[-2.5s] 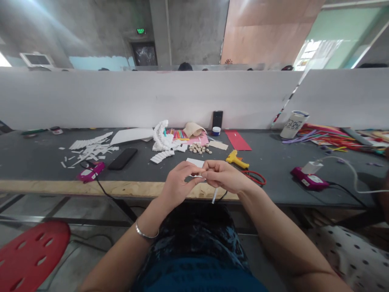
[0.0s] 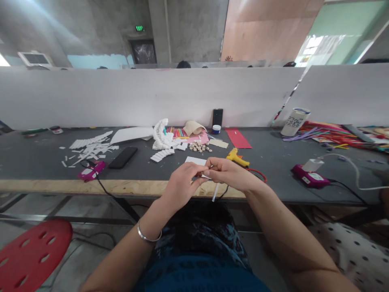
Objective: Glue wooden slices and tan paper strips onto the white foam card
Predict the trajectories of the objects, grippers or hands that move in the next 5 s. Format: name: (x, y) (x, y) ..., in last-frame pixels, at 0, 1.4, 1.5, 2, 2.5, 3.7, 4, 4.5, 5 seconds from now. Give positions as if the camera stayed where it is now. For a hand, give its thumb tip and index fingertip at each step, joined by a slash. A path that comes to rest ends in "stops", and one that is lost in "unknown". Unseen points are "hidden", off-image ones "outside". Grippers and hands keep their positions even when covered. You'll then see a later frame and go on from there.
small round tan slice: (204, 173) (201, 173) (202, 173) (203, 171) (202, 174) (201, 181) (201, 182) (203, 187) (203, 188)
left hand: (206, 176)/(208, 172) (200, 173)/(200, 173) (201, 173)/(200, 172) (203, 173)/(201, 169) (197, 180)/(200, 172) (202, 185)/(199, 180) (203, 185)/(202, 183) (206, 191)/(205, 186) (202, 190)/(206, 189)
right hand: (202, 171)/(207, 175) (199, 170)/(206, 176) (200, 169)/(207, 176) (199, 170)/(200, 176) (203, 178)/(209, 176) (198, 181)/(203, 187) (199, 182)/(203, 186) (204, 188)/(206, 189) (203, 188)/(203, 189)

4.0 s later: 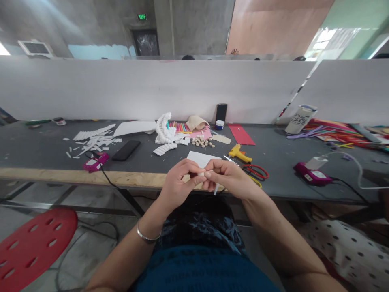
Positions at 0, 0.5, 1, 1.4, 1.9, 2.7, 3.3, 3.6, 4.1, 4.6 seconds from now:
small round tan slice: (204, 174) (207, 178) (206, 179) (206, 183) (203, 179) (205, 180) (195, 156) (192, 149) (197, 146) (198, 147)
left hand: (206, 177)/(205, 174) (209, 182)/(209, 178) (206, 181)/(209, 180) (207, 186)/(209, 183) (202, 180)/(204, 180) (208, 185)/(205, 172) (195, 159)/(196, 152) (193, 150)/(192, 146) (198, 148)/(198, 143) (198, 148)/(198, 144)
right hand: (203, 174)/(206, 178) (209, 179)/(209, 181) (206, 179)/(206, 181) (207, 183)/(204, 188) (207, 180)/(206, 185) (212, 181)/(210, 185) (204, 160)/(203, 159) (211, 151)/(213, 156) (201, 146)/(200, 147) (200, 147)/(201, 149)

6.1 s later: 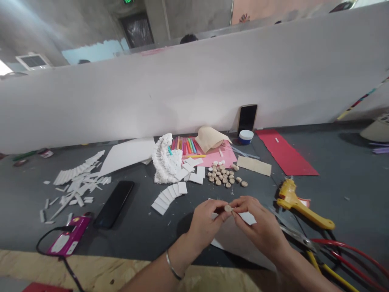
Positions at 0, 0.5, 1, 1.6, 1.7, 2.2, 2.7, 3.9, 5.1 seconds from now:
small round tan slice: (228, 208) (229, 211) (228, 212) (225, 204) (226, 204) (229, 216) (231, 208) (222, 193) (215, 190)
yellow hot glue gun: (295, 201) (295, 201) (295, 201) (295, 201) (295, 201) (295, 201) (295, 201) (293, 194) (271, 186)
left hand: (228, 211)/(228, 208) (229, 215)/(231, 212) (230, 214)/(230, 211) (229, 208)/(226, 204) (230, 207)/(227, 206) (232, 220)/(225, 221) (234, 216)/(235, 199) (223, 197)/(221, 193) (217, 194)/(215, 190)
right hand: (235, 211)/(235, 214) (237, 212)/(238, 218) (236, 212)/(237, 216) (257, 210)/(250, 209) (252, 213)/(242, 208) (235, 220)/(227, 219) (233, 210)/(233, 209) (296, 203)/(297, 198) (253, 189)/(253, 193)

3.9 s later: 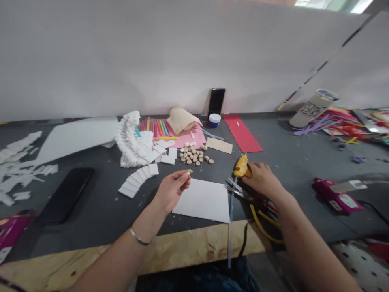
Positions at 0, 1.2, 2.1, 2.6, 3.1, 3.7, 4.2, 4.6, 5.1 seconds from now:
small round tan slice: (190, 171) (183, 170) (181, 167) (182, 167) (182, 167) (182, 168) (182, 170) (185, 173) (188, 176)
yellow hot glue gun: (244, 168) (229, 161) (207, 179) (207, 180) (209, 177) (238, 161) (247, 159) (250, 160) (250, 160)
left hand: (191, 174)/(190, 172) (185, 173)/(184, 170) (182, 170)/(181, 167) (182, 170)/(182, 167) (183, 169)/(182, 168) (184, 172)/(182, 170) (185, 172)/(182, 171) (189, 175)/(186, 173) (193, 178)/(189, 175)
right hand: (245, 174)/(246, 170) (216, 165)/(216, 169) (200, 186)/(206, 189) (200, 186)/(210, 191) (201, 184)/(210, 188) (233, 168)/(239, 167) (244, 167)/(251, 162) (210, 176)/(198, 171) (206, 178)/(193, 174)

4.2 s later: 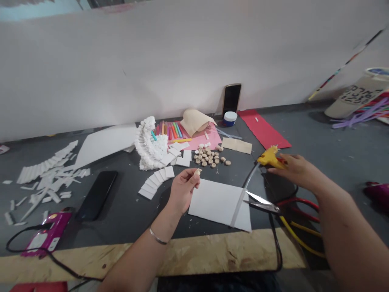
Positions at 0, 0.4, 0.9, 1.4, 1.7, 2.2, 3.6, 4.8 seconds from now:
small round tan slice: (198, 172) (202, 176) (204, 178) (206, 180) (207, 180) (207, 181) (211, 179) (215, 177)
left hand: (201, 175)/(199, 173) (206, 177)/(203, 175) (210, 181)/(206, 178) (211, 182)/(207, 179) (211, 182)/(208, 180) (212, 182)/(208, 181) (217, 180)/(212, 179) (217, 179)/(216, 177)
right hand: (268, 168)/(277, 162) (228, 178)/(215, 173) (224, 180)/(209, 176) (228, 185)/(210, 181) (229, 186)/(211, 182) (229, 182)/(214, 182) (231, 183)/(215, 181) (215, 179)/(215, 180)

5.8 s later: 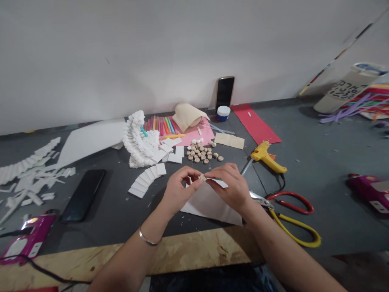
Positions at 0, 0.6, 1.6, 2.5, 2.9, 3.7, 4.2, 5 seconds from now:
small round tan slice: (202, 178) (202, 176) (210, 167) hidden hidden hidden hidden hidden
yellow hot glue gun: (265, 156) (265, 156) (265, 156) (265, 156) (265, 156) (258, 151) (259, 151) (264, 134)
white foam card: (211, 202) (211, 202) (211, 202) (211, 202) (211, 202) (211, 202) (221, 197) (196, 194)
scissors with red and yellow handles: (280, 209) (280, 209) (280, 209) (272, 209) (274, 198) (271, 192) stops
left hand: (203, 179)/(202, 178) (201, 178)/(199, 176) (188, 170)/(191, 174) (190, 175)/(194, 179) (195, 176)/(194, 187) (199, 180)/(196, 193) (209, 190)/(207, 176) (187, 182)/(185, 175)
right hand: (208, 178)/(205, 178) (208, 182)/(208, 174) (213, 168)/(210, 165) (250, 200)/(246, 187) (253, 183)/(250, 176) (261, 157)/(260, 151) (263, 156)/(265, 149) (263, 143)/(264, 136)

